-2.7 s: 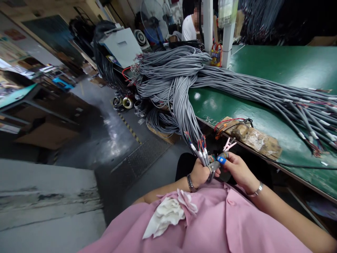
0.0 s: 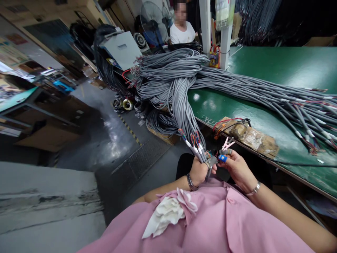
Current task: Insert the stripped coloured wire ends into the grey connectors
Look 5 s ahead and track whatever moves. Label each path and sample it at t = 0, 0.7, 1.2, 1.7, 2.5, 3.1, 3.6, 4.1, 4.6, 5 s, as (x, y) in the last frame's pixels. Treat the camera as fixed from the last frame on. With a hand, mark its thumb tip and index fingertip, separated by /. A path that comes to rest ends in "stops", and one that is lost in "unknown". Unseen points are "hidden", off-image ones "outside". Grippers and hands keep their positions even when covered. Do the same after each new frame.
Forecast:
bunch of grey cables with coloured wire ends: (201, 155) (201, 149) (206, 145) (203, 148) (205, 146) (200, 151) (204, 147) (200, 151) stops
left hand: (216, 157)/(215, 164) (218, 157)/(216, 161) (223, 156)/(219, 160) (220, 157)/(217, 162) (222, 152)/(219, 158) (218, 156)/(216, 162) (220, 154)/(218, 158) (216, 157)/(215, 161) (217, 151)/(216, 157) (215, 150)/(215, 156)
right hand: (221, 157)/(222, 153) (238, 142)/(229, 147) (235, 138)/(224, 142) (236, 140)/(225, 143) (236, 139)/(226, 142) (234, 142)/(227, 144) (235, 139)/(225, 144) (236, 144)/(226, 151) (233, 141)/(226, 144) (235, 142)/(230, 145)

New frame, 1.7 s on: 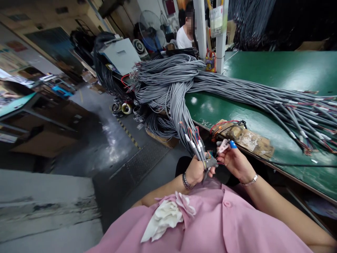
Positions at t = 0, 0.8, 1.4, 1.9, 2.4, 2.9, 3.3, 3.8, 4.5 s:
bunch of grey cables with coloured wire ends: (200, 151) (202, 149) (197, 154) (200, 150) (197, 153) (198, 149) (197, 151) (198, 151) (204, 163)
left hand: (217, 160)/(213, 165) (219, 155)/(215, 160) (214, 159)/(212, 165) (217, 156)/(215, 160) (213, 159)/(212, 164) (213, 153)/(212, 160) (211, 153)/(212, 159) (214, 154)/(214, 161) (221, 172)/(217, 176)
right hand: (232, 143)/(222, 146) (232, 141)/(222, 145) (229, 144)/(223, 146) (231, 141)/(221, 146) (232, 146)/(223, 153) (229, 143)/(223, 147) (231, 144)/(226, 147) (228, 142)/(222, 144) (217, 163)/(221, 167)

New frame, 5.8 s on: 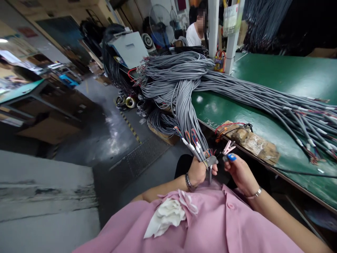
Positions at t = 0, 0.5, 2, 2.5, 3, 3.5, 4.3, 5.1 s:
bunch of grey cables with coloured wire ends: (199, 153) (207, 151) (203, 155) (216, 167) (197, 165) (196, 162) (186, 171) (170, 171)
single grey cable with white label: hidden hidden hidden hidden hidden (208, 159) (221, 160) (205, 170)
left hand: (215, 157)/(216, 162) (224, 158)/(223, 162) (218, 160)/(219, 165) (216, 172)/(218, 169) (212, 181)/(214, 166) (212, 185)/(215, 166) (205, 180)/(209, 167) (192, 172)/(195, 170)

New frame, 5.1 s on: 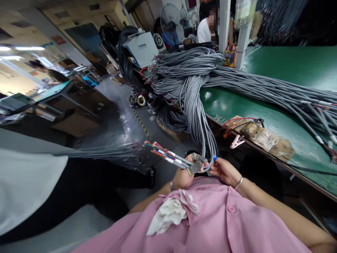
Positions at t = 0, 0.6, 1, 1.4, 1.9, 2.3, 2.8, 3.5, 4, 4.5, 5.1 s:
bunch of grey cables with coloured wire ends: (178, 160) (153, 150) (184, 151) (199, 152) (202, 150) (210, 153) (214, 153) (208, 150) (207, 152) (204, 150) (199, 148)
single grey cable with white label: (212, 164) (232, 182) (247, 184) (228, 167) (214, 160) (214, 151) (218, 152) hidden hidden hidden hidden
left hand: (199, 163)/(203, 161) (170, 150)/(175, 152) (201, 157)/(205, 158) (215, 157)/(218, 156) (215, 153)/(217, 163) (224, 162)/(220, 170) (225, 164)/(221, 166) (222, 156)/(219, 164) (222, 156)/(221, 164) (219, 154)/(219, 160) (214, 152)/(213, 160)
right hand: (213, 157)/(212, 161) (234, 158)/(234, 156) (250, 170)/(250, 157) (225, 171)/(225, 171) (213, 171)/(214, 169) (222, 155)/(223, 156) (224, 158)/(225, 159) (225, 154)/(223, 153) (224, 154)/(224, 156) (226, 156)/(226, 158) (228, 162)/(225, 161)

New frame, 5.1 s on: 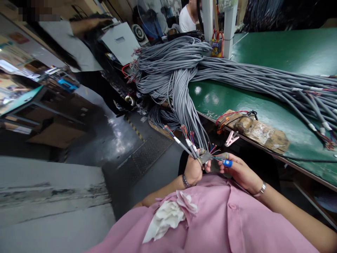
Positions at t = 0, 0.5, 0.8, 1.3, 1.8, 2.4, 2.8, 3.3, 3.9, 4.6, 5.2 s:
bunch of grey cables with coloured wire ends: (192, 150) (204, 139) (205, 139) (205, 141) (201, 141) (202, 140) (202, 142) (200, 142) (201, 142) (199, 147) (200, 146)
left hand: (208, 153)/(208, 161) (222, 154)/(218, 158) (222, 153)/(219, 157) (222, 156)/(219, 159) (220, 152)/(217, 156) (221, 151)/(218, 156) (220, 154)/(218, 159) (221, 151)/(218, 156) (220, 151)/(219, 156) (219, 152)/(217, 159) (220, 153)/(218, 159)
right hand: (224, 162)/(221, 160) (242, 135)/(229, 141) (244, 132)/(227, 140) (246, 132)/(229, 139) (238, 136)/(231, 140) (240, 132)/(228, 136) (243, 133)/(230, 138) (236, 138)/(232, 142) (240, 132)/(230, 136) (239, 136)/(230, 138) (240, 136)/(230, 137)

